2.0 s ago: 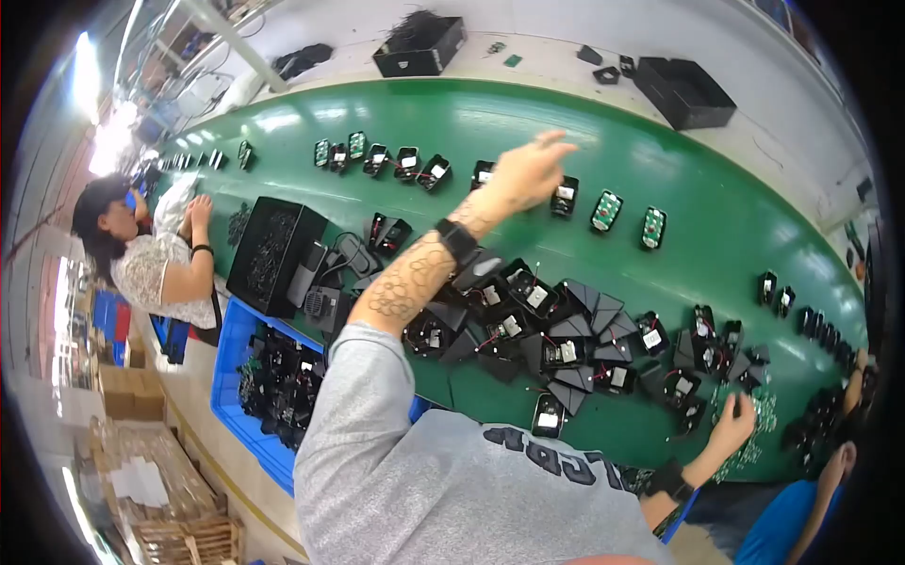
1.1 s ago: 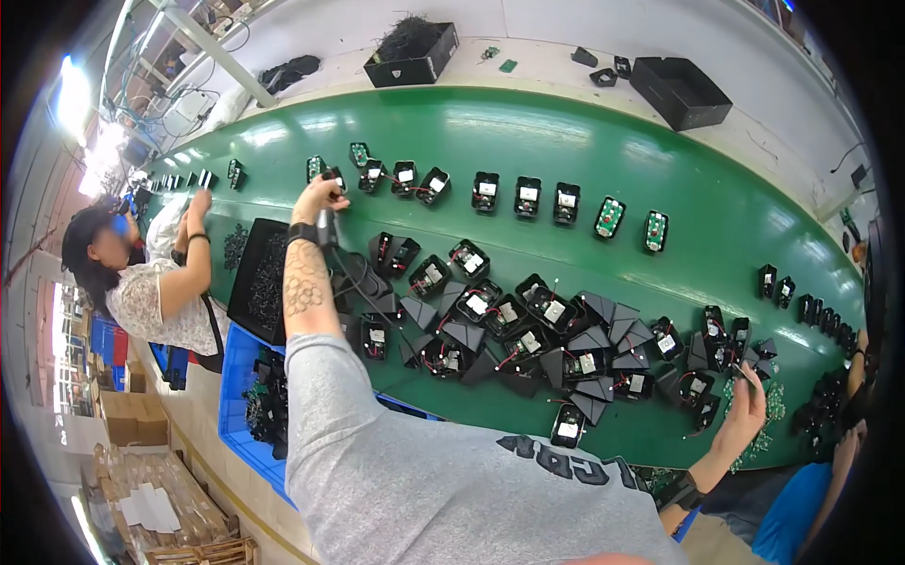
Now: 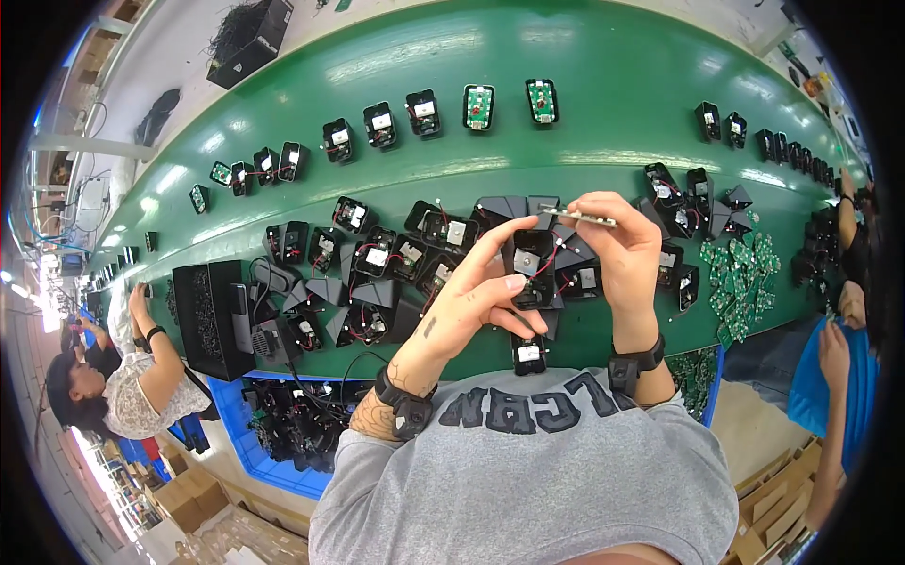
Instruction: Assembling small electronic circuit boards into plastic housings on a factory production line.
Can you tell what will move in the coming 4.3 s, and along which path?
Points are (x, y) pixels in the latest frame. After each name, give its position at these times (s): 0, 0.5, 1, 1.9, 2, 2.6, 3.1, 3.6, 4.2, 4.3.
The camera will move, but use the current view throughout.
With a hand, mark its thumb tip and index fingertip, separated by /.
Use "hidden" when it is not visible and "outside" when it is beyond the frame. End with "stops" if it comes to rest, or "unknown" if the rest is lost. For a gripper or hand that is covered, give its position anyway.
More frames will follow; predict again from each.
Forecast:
black plastic housing: (532, 267) (528, 269) (525, 261) (533, 256) (541, 251) (555, 242) (545, 242) (544, 227) stops
green circuit board: (580, 216) (551, 261) (551, 270) (532, 251) (541, 247) (552, 241) (541, 245) (539, 225) (548, 231) (548, 231)
left hand: (519, 280)/(526, 220) (508, 273)/(528, 219) (508, 270)/(520, 208) (549, 276)/(533, 199) (552, 275)/(537, 197) (554, 261)/(550, 206) (548, 256)/(537, 212) (562, 251)/(534, 181) (544, 246)/(527, 209) (545, 247)/(527, 209)
right hand: (581, 228)/(579, 207) (561, 271)/(557, 256) (571, 282)/(567, 270) (567, 248)/(545, 213) (555, 251)/(545, 208) (547, 246)/(543, 204) (538, 249)/(535, 204) (563, 236)/(556, 226) (566, 249)/(571, 249) (568, 249)/(571, 248)

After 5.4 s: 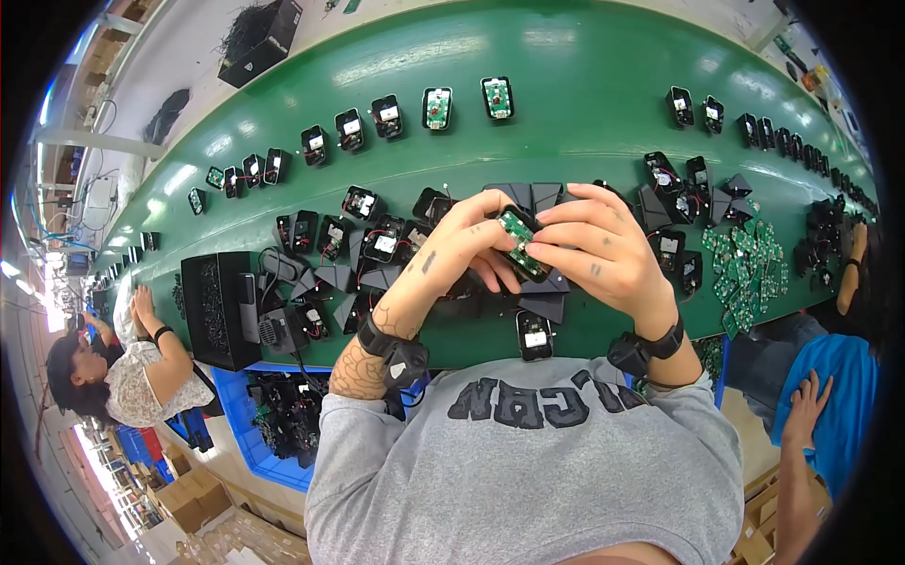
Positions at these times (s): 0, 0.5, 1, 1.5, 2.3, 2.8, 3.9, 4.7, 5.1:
black plastic housing: (522, 243) (525, 244) (548, 248) (543, 206) (561, 97) (528, 87) stops
black plastic housing: (233, 182) (233, 182) (233, 182) (233, 182) (233, 182) (233, 182) (216, 191) (518, 219) (521, 219)
green circuit board: (522, 243) (526, 244) (550, 248) (552, 206) (565, 102) (528, 85) stops
green circuit board: hidden hidden hidden hidden hidden hidden (684, 207) (537, 255) (542, 233)
left hand: (506, 233)/(519, 225) (515, 231)/(522, 237) (529, 227)/(536, 237) (545, 228)/(523, 192) (528, 99)/(537, 70) (367, 81)/(355, 59) (221, 206)/(218, 184) (511, 251)/(505, 174) (522, 248)/(512, 175)
right hand: (557, 261)/(539, 246) (568, 264)/(551, 254) (574, 246)/(567, 236) (560, 216)/(560, 207) (711, 242)/(712, 235) (739, 248)/(746, 246) (708, 202)/(709, 181) (558, 234)/(553, 211) (560, 214)/(554, 192)

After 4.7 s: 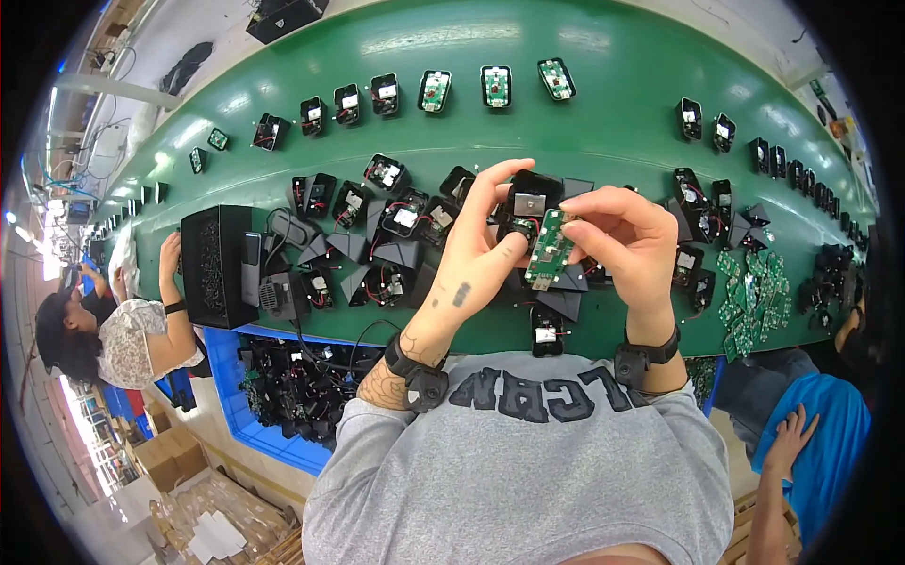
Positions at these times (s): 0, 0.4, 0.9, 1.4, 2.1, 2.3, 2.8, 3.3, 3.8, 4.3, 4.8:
black plastic housing: (532, 209) (535, 210) (547, 215) (555, 222) (579, 226) (577, 225) (567, 211) (558, 198) (569, 200) (579, 215) (577, 217)
green circuit board: (549, 247) (557, 228) (568, 242) (558, 223) (571, 224) (569, 223) (558, 209) (551, 199) (561, 200) (571, 215) (574, 216)
left hand: (520, 241)/(524, 162) (532, 239)/(531, 163) (542, 243)/(544, 167) (546, 280)/(554, 170) (567, 256)/(572, 176) (568, 257)/(579, 178) (578, 240)/(579, 181) (577, 224)/(562, 165) (601, 231)/(562, 168) (608, 244)/(585, 181) (593, 232)/(596, 187)
right hand: (572, 228)/(570, 204) (576, 208)/(573, 185) (593, 221)/(590, 197) (585, 212)/(580, 189) (585, 221)/(577, 178) (585, 225)/(578, 177) (594, 223)/(602, 170) (619, 203)/(606, 179) (593, 239)/(598, 216) (625, 223)/(611, 217) (621, 245)/(619, 248)

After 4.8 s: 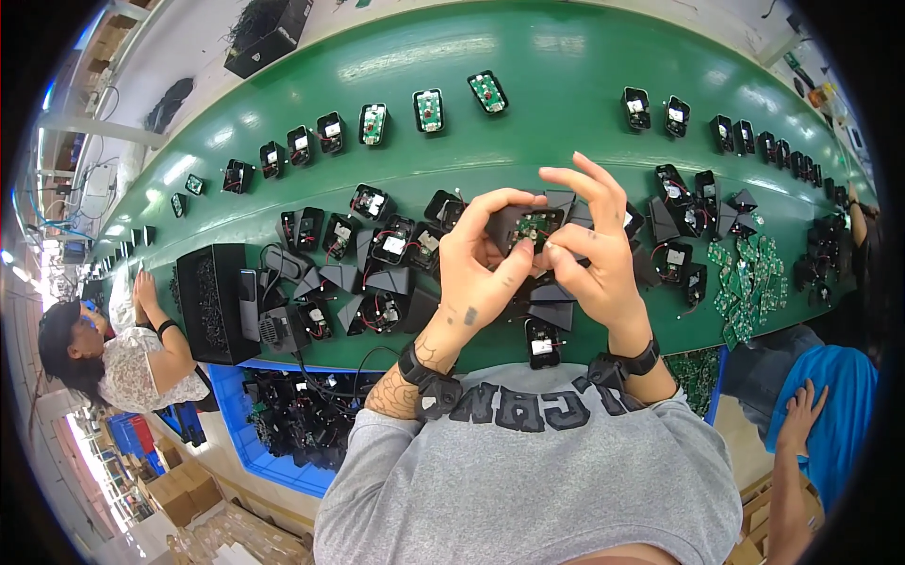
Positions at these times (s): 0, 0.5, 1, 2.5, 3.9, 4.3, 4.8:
black plastic housing: (529, 230) (535, 236) (545, 247) (582, 228) (526, 103) stops
green circuit board: (533, 229) (551, 236) hidden hidden (525, 102) stops
left hand: (530, 243)/(528, 197) (544, 253)/(541, 207) (549, 261)/(545, 214) (574, 232)/(569, 182) (215, 197)/(208, 198) (237, 182)/(230, 182) (269, 177)/(261, 153)
right hand: (560, 253)/(561, 256) (565, 259)/(570, 261) (568, 248)/(559, 242) (579, 226)/(586, 212) (754, 293)/(758, 281) (762, 292)/(766, 281) (741, 271)/(743, 259)

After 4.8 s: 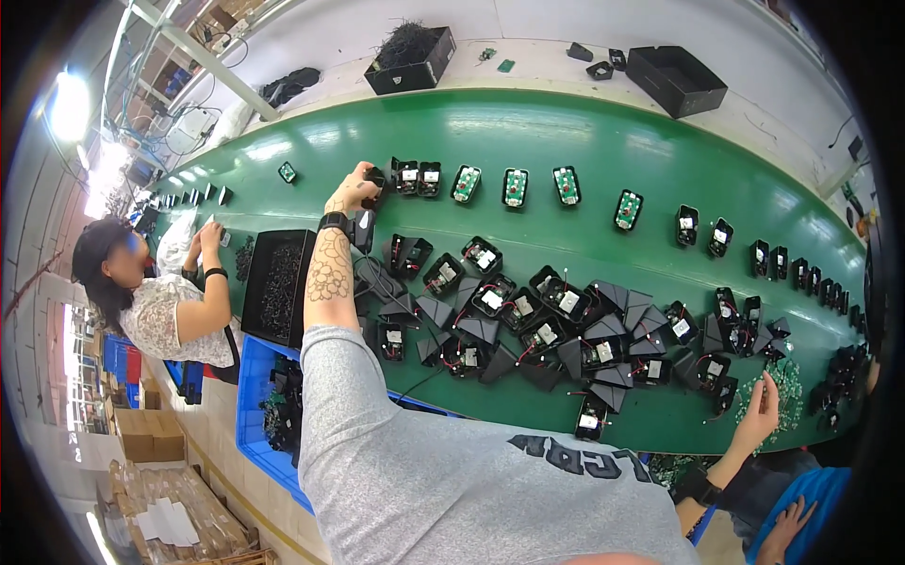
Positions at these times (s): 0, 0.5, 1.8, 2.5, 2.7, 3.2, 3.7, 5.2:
black plastic housing: (372, 184) (311, 208) (621, 325) (637, 329) (641, 328) (649, 323) (660, 325) (684, 334)
green circuit board: hidden hidden (651, 386) (655, 337) (660, 335) (650, 341) (655, 331) (672, 338)
left hand: (374, 194)/(371, 170) (324, 206)/(317, 192) (614, 345)/(625, 286) (633, 342)/(642, 285) (636, 343)/(646, 284) (636, 342)/(648, 277) (667, 363)/(664, 283) (666, 357)/(687, 307)
right hand: (761, 386)/(765, 375) (765, 380)/(774, 367) (659, 371)/(652, 355) (670, 311)/(664, 302) (675, 310)/(667, 302) (666, 324)/(665, 311) (669, 319)/(674, 303) (669, 340)/(681, 305)

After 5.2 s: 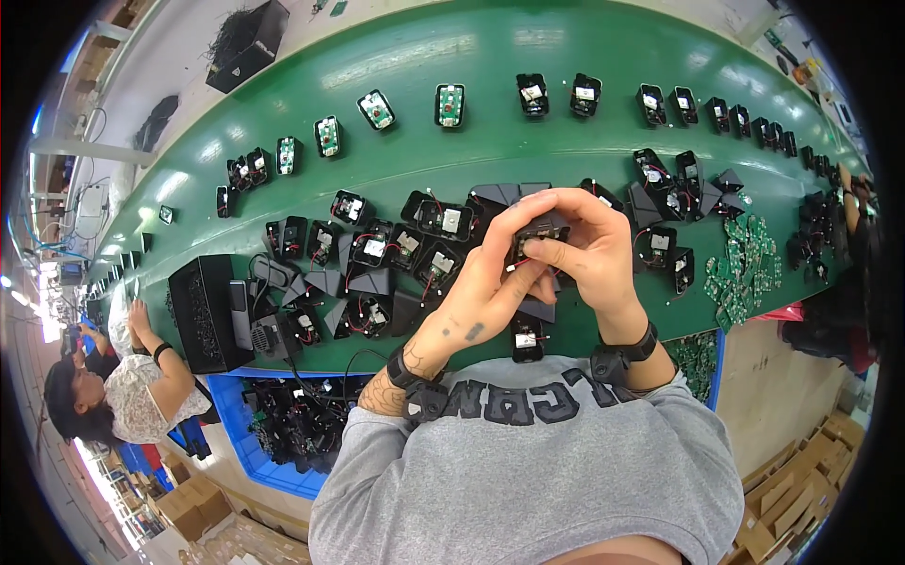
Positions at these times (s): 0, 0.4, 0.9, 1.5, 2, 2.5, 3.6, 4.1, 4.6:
black plastic housing: (540, 237) (544, 233) (522, 208) (540, 235) (537, 232) (546, 232) (558, 224) (541, 189) (373, 129)
green circuit board: (534, 243) (542, 233) (520, 210) (540, 235) (543, 231) hidden (558, 225) (541, 189) (378, 132)
left hand: (540, 265)/(544, 198) (552, 255)/(545, 202) (538, 240)/(514, 168) (538, 259)/(527, 200) (538, 250)/(540, 202) (550, 247)/(554, 202) (549, 223)/(561, 210) (535, 198)/(522, 159) (371, 138)/(377, 115)
right hand: (530, 247)/(531, 199) (532, 243)/(539, 194) (528, 249)/(527, 224) (564, 241)/(561, 240) (559, 244)/(566, 240) (569, 243)/(573, 242) (591, 235)/(589, 225) (553, 253)/(554, 211) (749, 240)/(761, 243)

